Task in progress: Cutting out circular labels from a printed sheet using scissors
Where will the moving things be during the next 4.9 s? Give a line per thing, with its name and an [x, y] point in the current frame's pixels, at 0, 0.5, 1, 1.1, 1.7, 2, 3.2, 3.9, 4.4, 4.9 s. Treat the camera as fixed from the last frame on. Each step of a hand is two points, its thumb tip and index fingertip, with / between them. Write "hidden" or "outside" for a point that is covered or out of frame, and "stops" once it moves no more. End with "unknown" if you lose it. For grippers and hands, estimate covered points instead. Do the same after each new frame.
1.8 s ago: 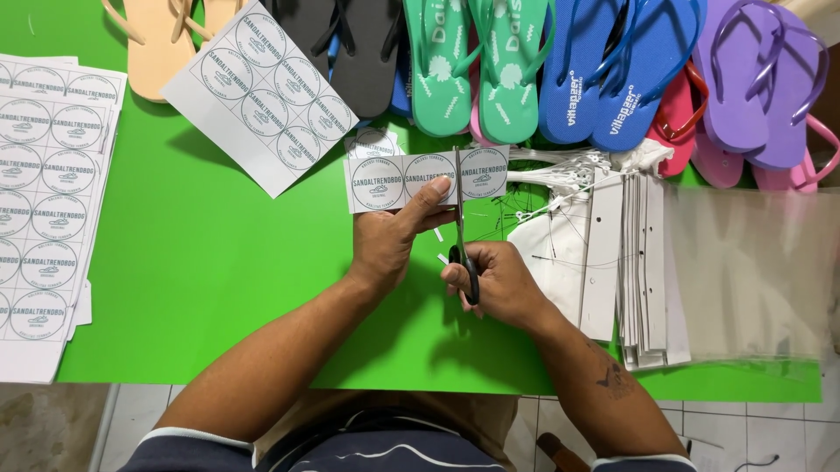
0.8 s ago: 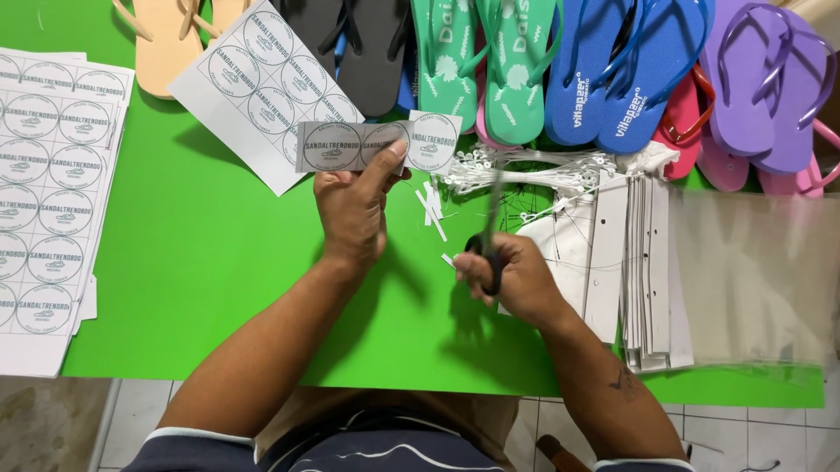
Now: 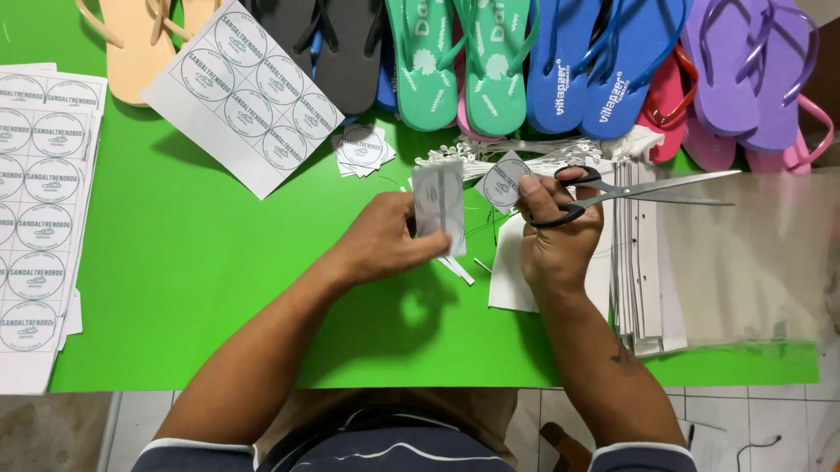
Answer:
black-handled scissors: [622, 193] [607, 190] [593, 196] [581, 196] [589, 174] [576, 173] [589, 198] [613, 194] stops
strip of printed labels: [438, 208] [413, 261] stops
single square label with round logo: [505, 182] [490, 189] [476, 203] [467, 207] [418, 153] [421, 153] [471, 209] [474, 197] [465, 186] [467, 187]
left hand: [455, 241]/[443, 243] [444, 256]/[379, 273] [465, 204]/[446, 190] [462, 213]/[454, 211] [417, 160]/[407, 172] [419, 160]/[411, 170] [463, 219]/[459, 216] [465, 215]/[457, 223] [458, 206]/[451, 216] [460, 206]/[453, 217]
right hand: [531, 177]/[562, 175] [512, 180]/[546, 177] [491, 192]/[529, 180] [486, 198]/[520, 183] [587, 197]/[511, 184] [575, 199]/[500, 189] [491, 199]/[523, 178] [530, 181]/[540, 177] stops

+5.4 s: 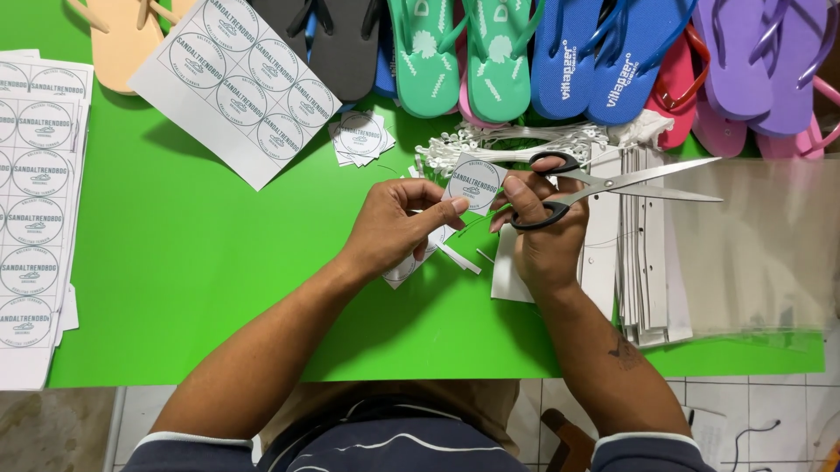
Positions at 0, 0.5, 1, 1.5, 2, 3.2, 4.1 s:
black-handled scissors: [606, 184] [600, 188] [593, 191] [567, 195] [577, 196] [573, 190] [455, 224]
single square label with round logo: [475, 184] [480, 190] [475, 196] [456, 205] [457, 210] [455, 206] [411, 159]
left hand: [466, 203]/[457, 213] [424, 153]/[448, 182] [457, 196]/[451, 193] [453, 190]/[447, 190] [468, 211]/[458, 205] [466, 208]/[455, 211] [419, 151]/[410, 164]
right hand: [513, 178]/[538, 166] [501, 185]/[531, 169] [494, 189]/[528, 171] [471, 202]/[506, 177] [480, 198]/[515, 176] [479, 199]/[508, 175] [437, 253]/[439, 268]

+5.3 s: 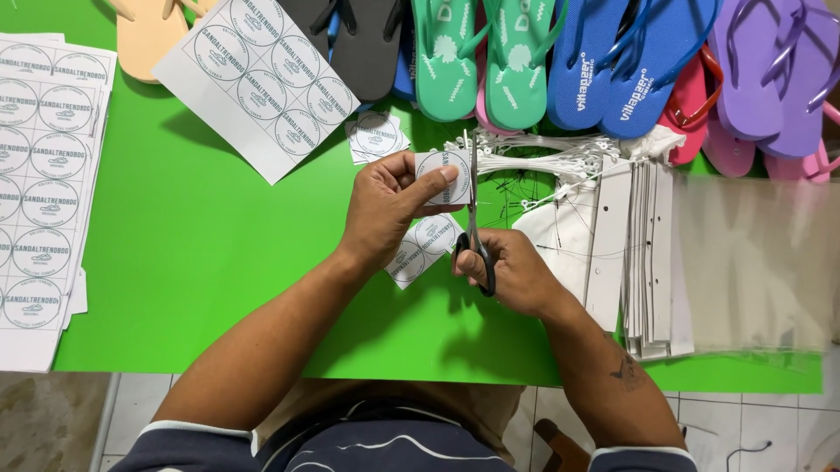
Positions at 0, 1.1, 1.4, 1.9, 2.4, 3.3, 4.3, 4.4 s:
black-handled scissors: [472, 226] [472, 223] [510, 200] [583, 202] [514, 202] [468, 232] stops
single square label with round logo: [444, 177] [444, 179] [447, 182] [462, 194] [445, 177] [432, 164] stops
left hand: [456, 170]/[443, 177] [454, 173]/[442, 181] [460, 175]/[447, 183] [477, 201]/[462, 203] [459, 172]/[444, 182] [443, 159]/[430, 169] stops
right hand: [455, 250]/[458, 272] [451, 249]/[460, 273] [475, 223]/[476, 245] [491, 210]/[529, 195] [496, 242]/[461, 226] [452, 260]/[457, 282] stops

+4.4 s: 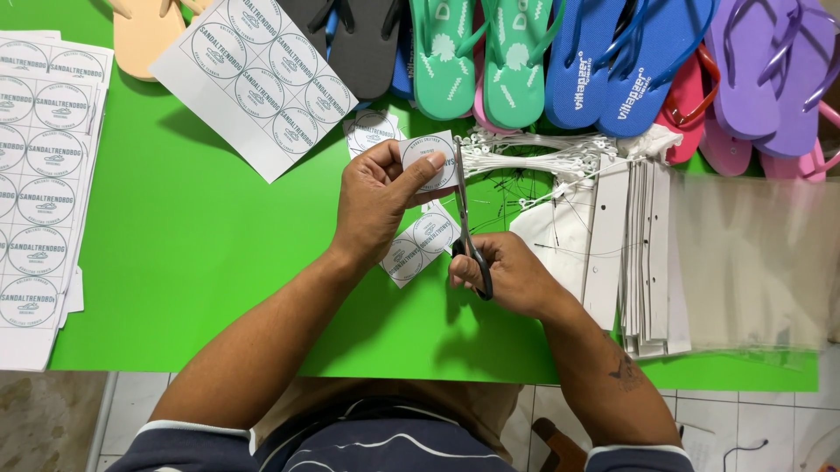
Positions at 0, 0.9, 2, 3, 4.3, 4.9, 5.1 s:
black-handled scissors: [465, 227] [608, 205] [622, 196] [596, 199] [596, 187] [565, 181] [556, 174]
single square label with round logo: [429, 163] [470, 211] [477, 190] [455, 151] [371, 131] stops
left hand: [442, 156]/[429, 165] [483, 214]/[468, 215] [476, 202]/[463, 210] [448, 167]/[441, 177] [430, 216]/[424, 191] [431, 272]/[446, 207] [430, 273]/[445, 217]
right hand: [444, 255]/[455, 281] [504, 205]/[533, 186] [535, 187]/[549, 181] [507, 194]/[543, 180] [512, 189]/[544, 176] [488, 194]/[520, 177] [480, 200]/[511, 180]

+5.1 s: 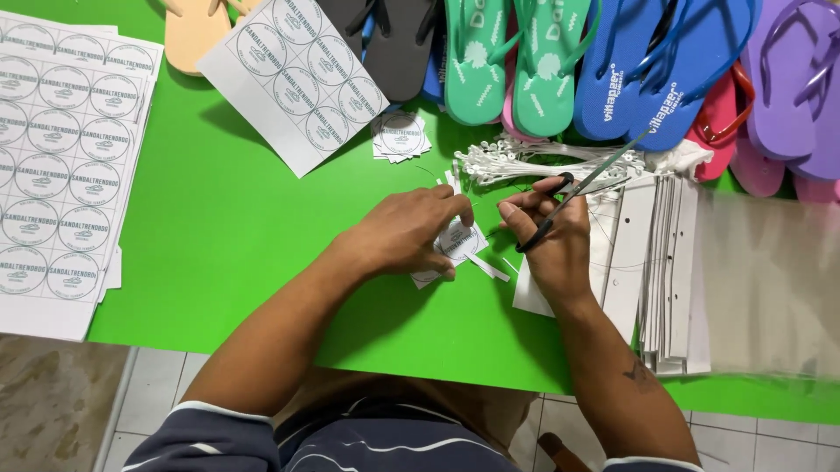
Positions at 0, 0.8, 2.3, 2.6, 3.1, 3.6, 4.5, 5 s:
black-handled scissors: [581, 185] [586, 190] [629, 197] [632, 199] [507, 213] [491, 231] stops
strip of printed labels: [449, 249] [445, 254] [501, 171] [500, 174] [445, 115] [472, 147] [480, 160] [481, 161]
left hand: [449, 275]/[467, 222] [453, 271]/[465, 217] [481, 175]/[474, 177] [486, 181]/[478, 178] [433, 125]/[430, 130] [464, 151]/[459, 154] [473, 162]/[464, 168] [472, 164]/[463, 170]
right hand: [503, 207]/[536, 189] [511, 200]/[543, 186] [538, 198]/[573, 179] [543, 196]/[578, 177] [503, 249]/[469, 263] [472, 270]/[463, 282] [467, 260]/[473, 283] [467, 260]/[474, 283]

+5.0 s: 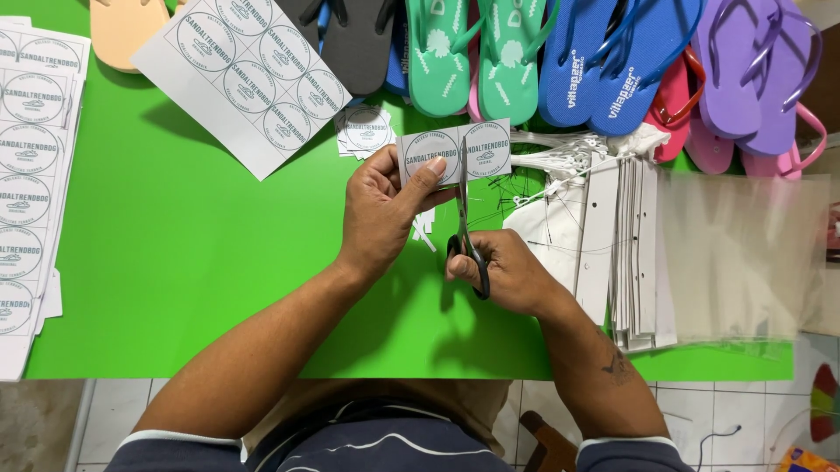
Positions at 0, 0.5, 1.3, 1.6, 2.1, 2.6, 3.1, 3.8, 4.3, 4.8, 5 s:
black-handled scissors: [463, 228] [462, 227] [462, 223] [462, 223] [455, 226] [455, 227] [456, 226] [451, 231] [461, 226] [587, 178] [588, 188]
strip of printed labels: [454, 153] [451, 153] [449, 151] [446, 151] [433, 158] [437, 162] [441, 166] [434, 169] [388, 135] [428, 171] [440, 182]
left hand: [443, 157]/[434, 162] [444, 155]/[435, 161] [440, 154]/[431, 160] [440, 153]/[432, 158] [426, 143]/[421, 149] [430, 148]/[422, 158] [433, 150]/[425, 160] [443, 168]/[415, 150] [392, 123]/[360, 111] [439, 164]/[408, 145] [455, 178]/[423, 156]
right hand: [443, 255]/[452, 277] [444, 255]/[453, 279] [443, 256]/[455, 282] [442, 255]/[455, 282] [433, 261]/[450, 283] [432, 262]/[451, 283] [434, 262]/[453, 281] [428, 263]/[451, 283] [437, 255]/[463, 281] [504, 188]/[517, 177] [493, 197]/[520, 180]

